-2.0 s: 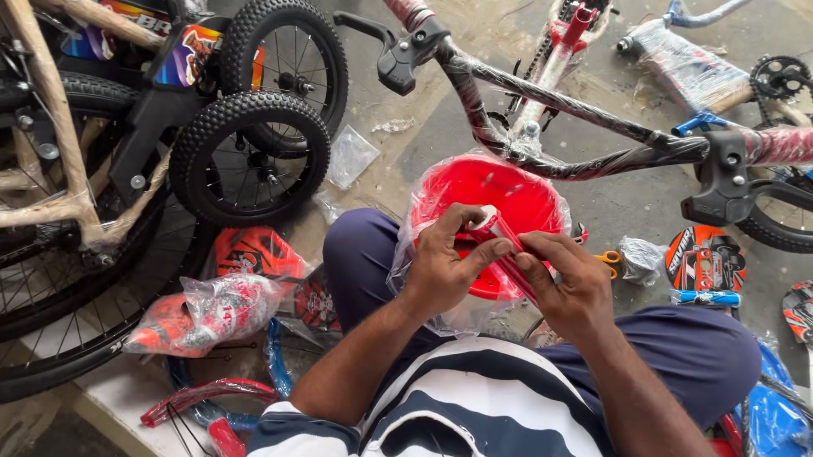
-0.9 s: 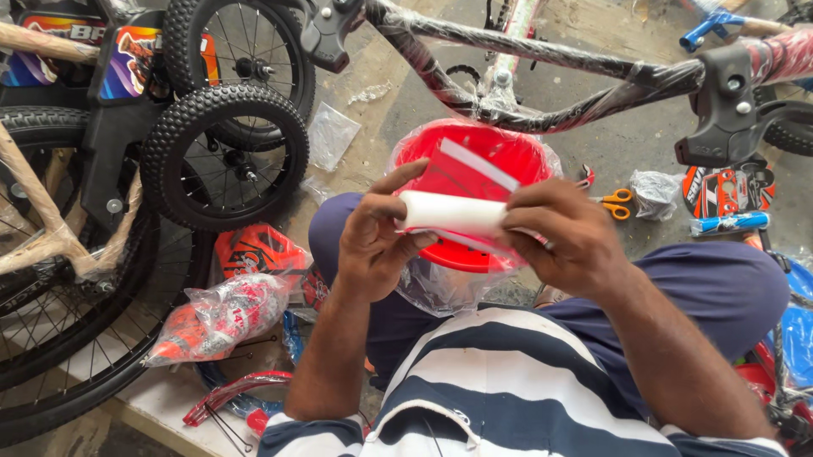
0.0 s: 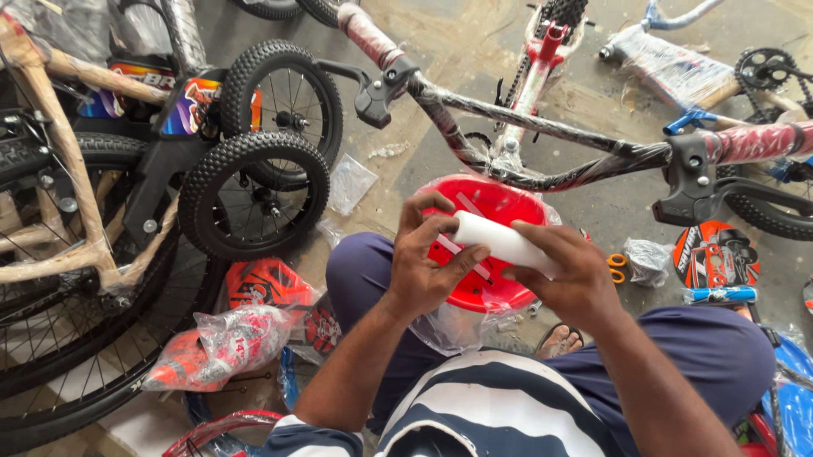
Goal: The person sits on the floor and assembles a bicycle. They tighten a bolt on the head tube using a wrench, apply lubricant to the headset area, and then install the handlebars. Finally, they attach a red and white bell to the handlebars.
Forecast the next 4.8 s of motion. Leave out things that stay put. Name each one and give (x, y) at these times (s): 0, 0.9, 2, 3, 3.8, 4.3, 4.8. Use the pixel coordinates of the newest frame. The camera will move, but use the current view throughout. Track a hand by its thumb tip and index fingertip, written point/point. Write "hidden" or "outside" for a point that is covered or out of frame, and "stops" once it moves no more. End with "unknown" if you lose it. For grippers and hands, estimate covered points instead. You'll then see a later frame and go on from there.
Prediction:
white foam tube: (506, 242) (505, 250) (495, 263) (491, 262) (513, 159) (530, 108) (529, 143)
left hand: (485, 253)/(467, 230) (468, 253)/(468, 232) (450, 251)/(461, 234) (502, 276)/(497, 252) (498, 168)/(485, 120) (496, 108)/(512, 80) (464, 109)/(481, 84)
right hand: (509, 274)/(516, 228) (515, 284)/(520, 238) (509, 287)/(508, 259) (504, 291)/(513, 249) (590, 154)/(582, 134) (582, 107)/(584, 99) (587, 143)/(575, 132)

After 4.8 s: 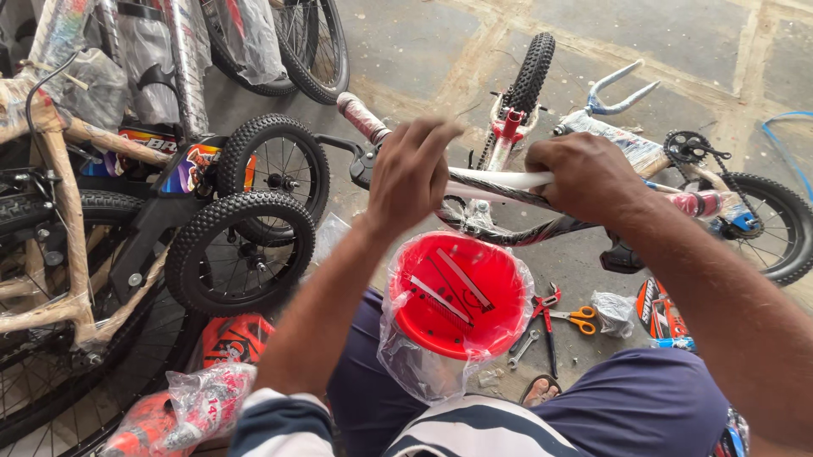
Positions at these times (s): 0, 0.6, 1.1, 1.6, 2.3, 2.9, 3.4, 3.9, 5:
white foam tube: (495, 184) (506, 188) (499, 199) (504, 191) (497, 193) (497, 194) (491, 180) (486, 173) (446, 172)
red smiley-face pad cover: (452, 288) (452, 288) (452, 288) (452, 288) (452, 288) (452, 288) (452, 288) (452, 288) (529, 180)
left hand: (439, 156)/(453, 136) (467, 212)/(478, 186) (477, 207)/(474, 198) (478, 204)/(490, 191) (468, 210)/(479, 187) (467, 202)/(471, 186) (469, 181)/(453, 135) (470, 189)/(479, 155) (409, 217)/(409, 207)
right hand: (544, 184)/(533, 174) (543, 187)/(534, 175) (529, 193)/(520, 171) (527, 181)/(513, 171) (515, 178)/(507, 179) (511, 174)/(503, 172) (510, 199)/(508, 174) (503, 205)/(505, 162) (550, 189)/(540, 187)

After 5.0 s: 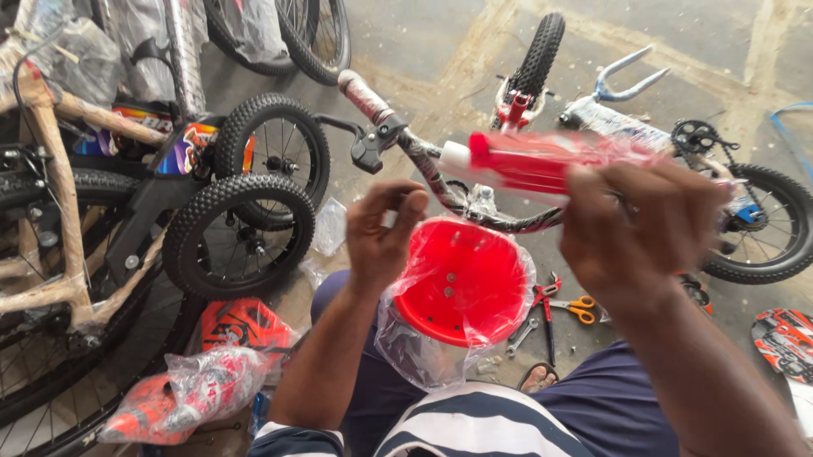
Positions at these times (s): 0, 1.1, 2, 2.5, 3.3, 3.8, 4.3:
red smiley-face pad cover: (559, 163) (508, 181) (511, 176) (514, 166) (530, 173) (526, 183) (516, 185)
left hand: (420, 202)/(420, 192) (461, 190)/(459, 179) (483, 147)/(491, 102) (497, 138)/(493, 98) (497, 206)/(506, 148) (503, 173)/(499, 161) (496, 198)/(505, 143)
right hand: (570, 178)/(561, 175) (532, 219)/(540, 159) (552, 189)/(578, 125) (544, 175)/(557, 129) (547, 165)/(552, 115) (522, 226)/(537, 154) (523, 222)/(537, 179)

